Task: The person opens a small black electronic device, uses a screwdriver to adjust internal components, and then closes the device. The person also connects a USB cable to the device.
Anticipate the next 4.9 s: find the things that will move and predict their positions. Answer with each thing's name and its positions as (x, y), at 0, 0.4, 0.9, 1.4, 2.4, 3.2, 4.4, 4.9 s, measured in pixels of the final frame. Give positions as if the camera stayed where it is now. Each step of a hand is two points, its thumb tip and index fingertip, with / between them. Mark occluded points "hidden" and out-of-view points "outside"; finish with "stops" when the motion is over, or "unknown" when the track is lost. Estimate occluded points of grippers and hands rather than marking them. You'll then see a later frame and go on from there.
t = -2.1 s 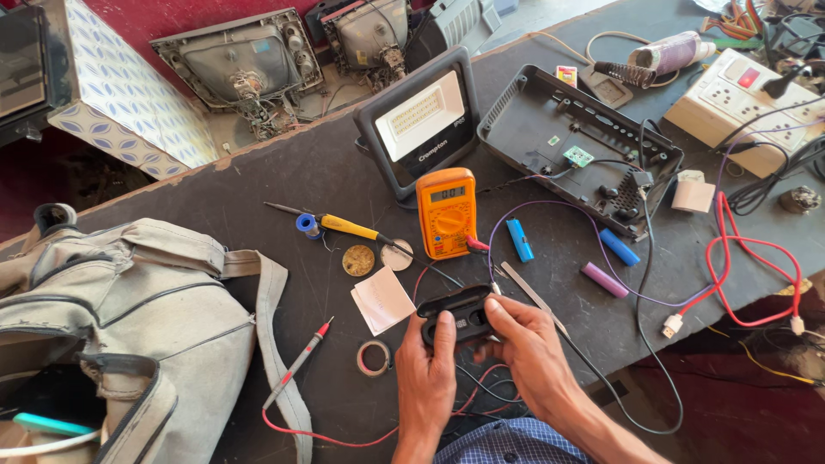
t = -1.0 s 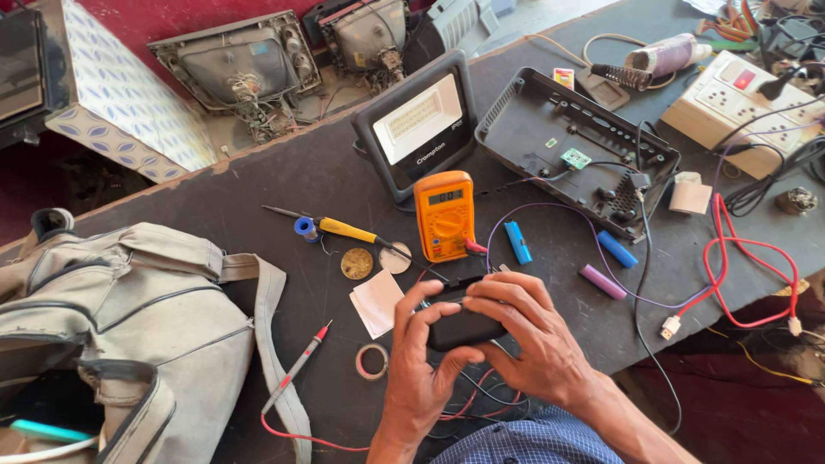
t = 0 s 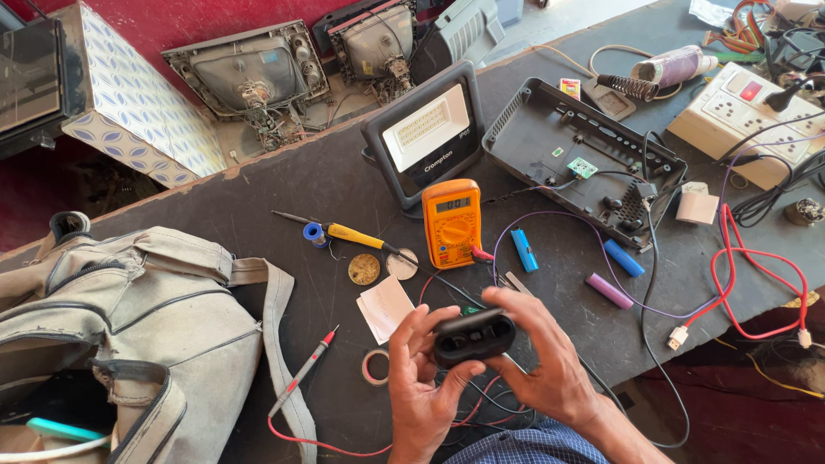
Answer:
black earbud charging case: (473, 336) (469, 342) (467, 345) (467, 344) (475, 349) (477, 353) stops
left hand: (481, 367)/(426, 310) (477, 369)/(424, 309) (473, 368)/(405, 303) (475, 364)/(409, 300) (472, 370)/(454, 348) (491, 388)/(461, 327) (487, 382)/(457, 330) (486, 383)/(462, 336)
right hand: (487, 363)/(496, 300) (489, 370)/(485, 305) (483, 348)/(473, 321) (487, 349)/(472, 326) (498, 363)/(488, 318) (497, 384)/(493, 299) (488, 385)/(484, 316) (486, 389)/(484, 324)

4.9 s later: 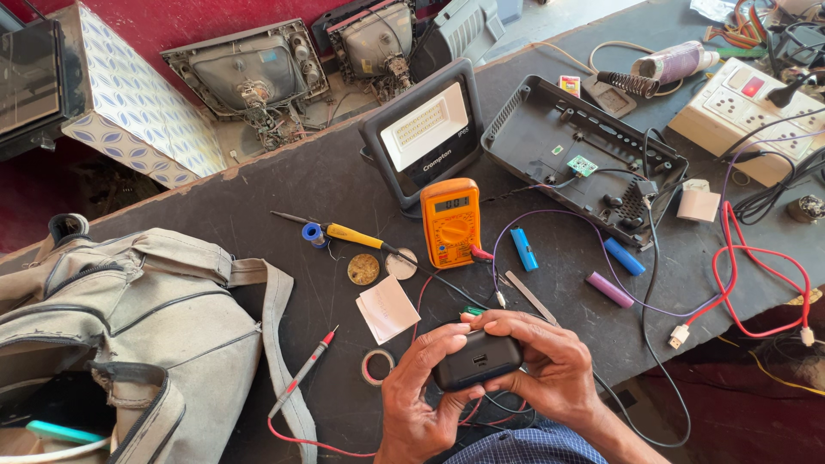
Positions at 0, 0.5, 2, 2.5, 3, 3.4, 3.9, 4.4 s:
black earbud charging case: (477, 360) (464, 343) (441, 356) stops
purple USB cable: (594, 228) (594, 228) (585, 283) (594, 259) (599, 255) (590, 262) (593, 306) (590, 263)
left hand: (486, 383)/(462, 336) (469, 370)/(436, 319) (410, 322)/(437, 317) stops
right hand: (486, 389)/(484, 325) (472, 357)/(470, 318) (481, 331)/(475, 330) (469, 346)/(470, 341) (468, 350)/(470, 347) (473, 346)/(473, 339) (471, 343)/(471, 341) (470, 343)/(467, 336)

